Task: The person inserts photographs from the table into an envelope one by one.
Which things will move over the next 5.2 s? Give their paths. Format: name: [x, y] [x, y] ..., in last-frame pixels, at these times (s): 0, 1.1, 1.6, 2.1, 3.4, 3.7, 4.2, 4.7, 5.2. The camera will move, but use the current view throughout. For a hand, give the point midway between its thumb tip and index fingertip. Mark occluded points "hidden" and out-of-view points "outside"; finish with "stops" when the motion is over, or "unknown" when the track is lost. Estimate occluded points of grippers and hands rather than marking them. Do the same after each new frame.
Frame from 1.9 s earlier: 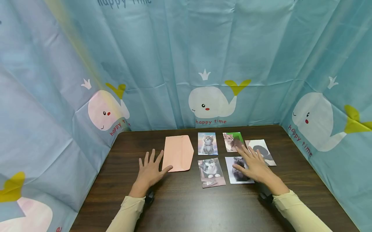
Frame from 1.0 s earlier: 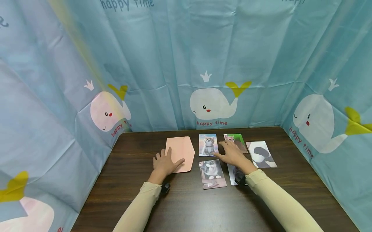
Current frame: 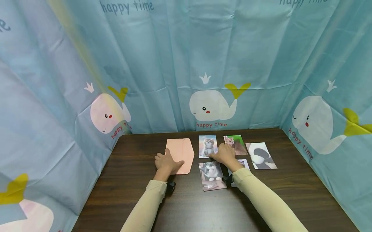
kitten photo with pastel blue background: [208, 146] [206, 140] [198, 141] [193, 144] [187, 145] stops
right hand: [211, 156] [212, 145] [204, 147] [198, 149] [185, 152] [183, 152] [189, 151] [207, 150] [229, 150]

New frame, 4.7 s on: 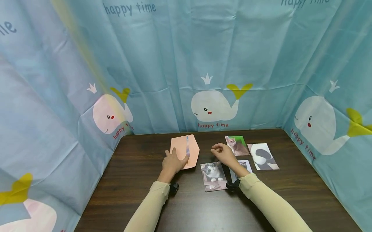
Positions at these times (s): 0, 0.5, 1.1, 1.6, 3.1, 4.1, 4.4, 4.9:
cat photo with green background: [237, 145] [237, 145] [236, 145] [236, 145] [205, 144] [194, 146] [193, 145] [191, 146]
right hand: [209, 151] [231, 151] [241, 151] [240, 152] [212, 147] [198, 148] [195, 149] [191, 149]

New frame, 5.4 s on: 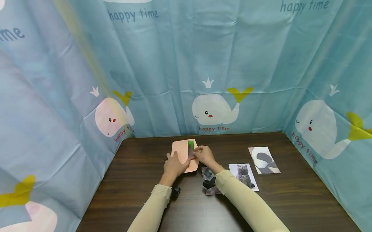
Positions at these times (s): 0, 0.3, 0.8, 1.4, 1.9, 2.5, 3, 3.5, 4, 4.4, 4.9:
right hand: [191, 153] [189, 153] [187, 154] [186, 154] [192, 152] [209, 151] [225, 154] [243, 158] [259, 161] [266, 162] [270, 167]

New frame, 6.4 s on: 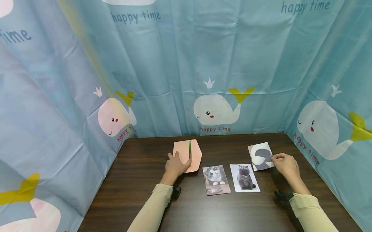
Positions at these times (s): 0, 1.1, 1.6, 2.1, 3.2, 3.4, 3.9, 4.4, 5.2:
gray and white curled cat photo: [261, 156] [218, 147] [206, 148] [200, 149] [196, 150] [194, 150] [193, 151] [191, 151] [190, 150]
right hand: [272, 160] [226, 152] [213, 153] [207, 153] [198, 154] [196, 155] [193, 155] [190, 155] [187, 156]

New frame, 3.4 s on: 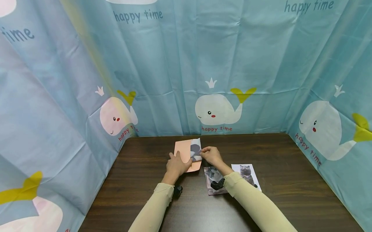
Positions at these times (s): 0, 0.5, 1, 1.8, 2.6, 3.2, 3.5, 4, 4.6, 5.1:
right hand: [197, 154] [194, 155] [191, 155] [188, 155] [201, 155] [221, 160] [232, 166] [245, 176] [249, 181] [250, 185]

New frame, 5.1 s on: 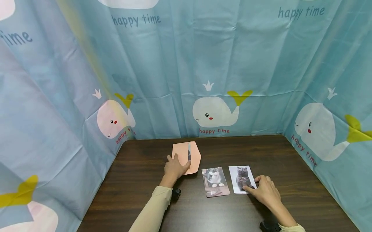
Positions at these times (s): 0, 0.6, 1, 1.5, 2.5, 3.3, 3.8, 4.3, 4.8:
dark gray cat photo with white background: [242, 179] [242, 179] [241, 175] [233, 161] [205, 150] [195, 150] [193, 151] [191, 151] [189, 151]
right hand: [248, 186] [249, 184] [251, 177] [239, 163] [210, 151] [198, 151] [193, 153] [189, 154] [187, 155]

